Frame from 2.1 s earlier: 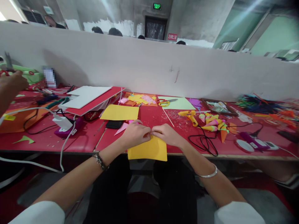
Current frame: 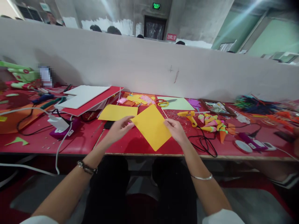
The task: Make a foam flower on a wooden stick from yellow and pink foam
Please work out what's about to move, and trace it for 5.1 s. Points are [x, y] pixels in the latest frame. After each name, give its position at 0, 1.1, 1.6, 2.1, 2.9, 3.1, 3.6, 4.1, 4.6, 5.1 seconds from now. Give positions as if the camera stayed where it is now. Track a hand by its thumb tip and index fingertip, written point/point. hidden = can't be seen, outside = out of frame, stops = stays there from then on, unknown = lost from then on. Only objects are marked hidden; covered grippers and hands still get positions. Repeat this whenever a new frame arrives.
left hand: [131, 122]/[134, 122] [155, 123]/[153, 126] [153, 125]/[152, 125] [152, 125]/[151, 126] [151, 125]/[150, 127] [152, 126]/[150, 128] [152, 124]/[149, 129] [152, 125]/[151, 129] [149, 123]/[150, 125] [144, 115]/[146, 112]
right hand: [165, 121]/[163, 125] [150, 129]/[152, 123] [150, 128]/[152, 126] [149, 130]/[152, 127] [150, 128]/[152, 127] [149, 129]/[152, 127] [149, 130]/[153, 127] [151, 129]/[153, 127] [158, 122]/[156, 120] [155, 125]/[152, 125]

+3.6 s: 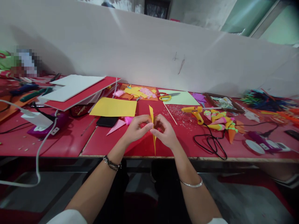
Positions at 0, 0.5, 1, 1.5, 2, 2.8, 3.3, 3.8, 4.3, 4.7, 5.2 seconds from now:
yellow folded sheet: [153, 128] [154, 128] [156, 125] [152, 128] [148, 132] [160, 124] [165, 127] [180, 124] [162, 132] [158, 135] [154, 131]
yellow half sheet: hidden hidden hidden hidden hidden hidden [140, 123] [128, 113] [143, 113] stops
left hand: [154, 124]/[149, 129] [154, 124]/[152, 129] [150, 121]/[151, 123] [143, 112]/[147, 107] [139, 108]/[134, 118] [139, 109]/[138, 109] [131, 105]/[129, 114] [112, 101]/[115, 107] [131, 113]/[130, 113] [148, 132]/[149, 120] [144, 133]/[148, 127]
right hand: [150, 130]/[155, 127] [152, 129]/[155, 127] [162, 120]/[159, 117] [158, 124]/[154, 123] [163, 119]/[166, 129] [175, 115]/[172, 123] [178, 114]/[173, 120] [195, 116]/[188, 116] [171, 122]/[167, 123] [166, 127]/[164, 121] [170, 132]/[161, 123]

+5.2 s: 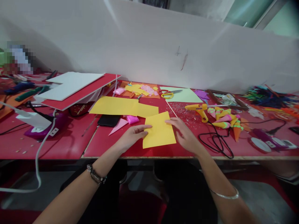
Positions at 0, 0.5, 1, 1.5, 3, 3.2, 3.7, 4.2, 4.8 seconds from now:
yellow folded sheet: [159, 130] [163, 138] [161, 133] [160, 136] [160, 136] [160, 136] [161, 135] [162, 133] [163, 134]
left hand: [148, 133]/[152, 127] [154, 147]/[157, 132] [157, 144]/[156, 130] [158, 145]/[156, 130] [159, 149]/[158, 129] [158, 150]/[158, 131] [158, 152]/[162, 137] unknown
right hand: [176, 132]/[166, 122] [175, 140]/[173, 142] [164, 133]/[167, 135] [163, 132]/[167, 135] [164, 131]/[166, 134] [164, 131]/[166, 134] [164, 131]/[166, 134] [167, 154]/[156, 152] [181, 141]/[173, 138]

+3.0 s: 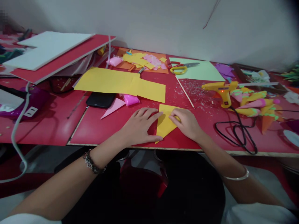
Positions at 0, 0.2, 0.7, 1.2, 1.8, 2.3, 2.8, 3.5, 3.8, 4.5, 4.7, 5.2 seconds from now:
yellow folded sheet: [165, 122] [166, 122] [166, 122] [169, 119] [170, 120] [167, 120] [155, 133] [152, 133] [153, 127] [155, 127] [156, 127] [158, 125]
left hand: [163, 139]/[163, 113] [162, 140]/[162, 116] [161, 142]/[167, 124] unknown
right hand: [170, 116]/[173, 120] [170, 116]/[173, 120] [170, 116]/[173, 120] [173, 146]/[159, 142] [191, 130]/[181, 125] [175, 137]/[170, 122] [167, 157]/[164, 129] [162, 149]/[156, 138] [161, 139]/[155, 137] [160, 133]/[162, 133] [160, 132]/[166, 135] [161, 131]/[166, 135]

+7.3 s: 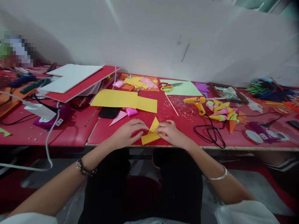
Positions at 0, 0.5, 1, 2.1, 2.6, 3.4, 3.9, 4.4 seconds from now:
yellow folded sheet: [152, 133] [163, 131] [164, 129] [164, 129] [162, 132] [162, 132] [160, 130] [160, 129]
small yellow strip: hidden hidden hidden hidden [172, 130] [180, 122] [157, 91] [147, 88]
left hand: [143, 133]/[149, 131] [157, 132]/[157, 125] [162, 132]/[159, 124] [162, 132]/[159, 124] [162, 131]/[159, 124] [162, 130]/[159, 121] [162, 134]/[155, 118] [161, 134]/[156, 118]
right hand: [158, 133]/[154, 134] [172, 122]/[165, 121] [166, 117]/[166, 115] [169, 124]/[166, 119] [176, 126]/[172, 124] [186, 117]/[181, 116] [158, 91]/[158, 89] [149, 88]/[147, 83]

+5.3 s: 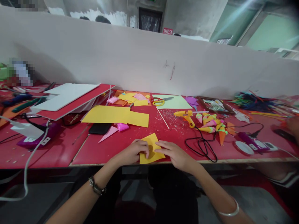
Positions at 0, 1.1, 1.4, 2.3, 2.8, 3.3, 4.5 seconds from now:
yellow folded sheet: [152, 149] [147, 147] stops
left hand: [140, 154]/[148, 158] [137, 152]/[135, 154] [137, 151]/[131, 155] [134, 152]/[135, 149] [130, 154]/[140, 148] [129, 155]/[142, 143] [133, 154]/[143, 140]
right hand: [170, 154]/[155, 151] [156, 149]/[159, 154] [155, 149]/[161, 153] [156, 148]/[161, 153] [156, 147]/[154, 144] [141, 160]/[133, 156] [172, 156]/[167, 153]

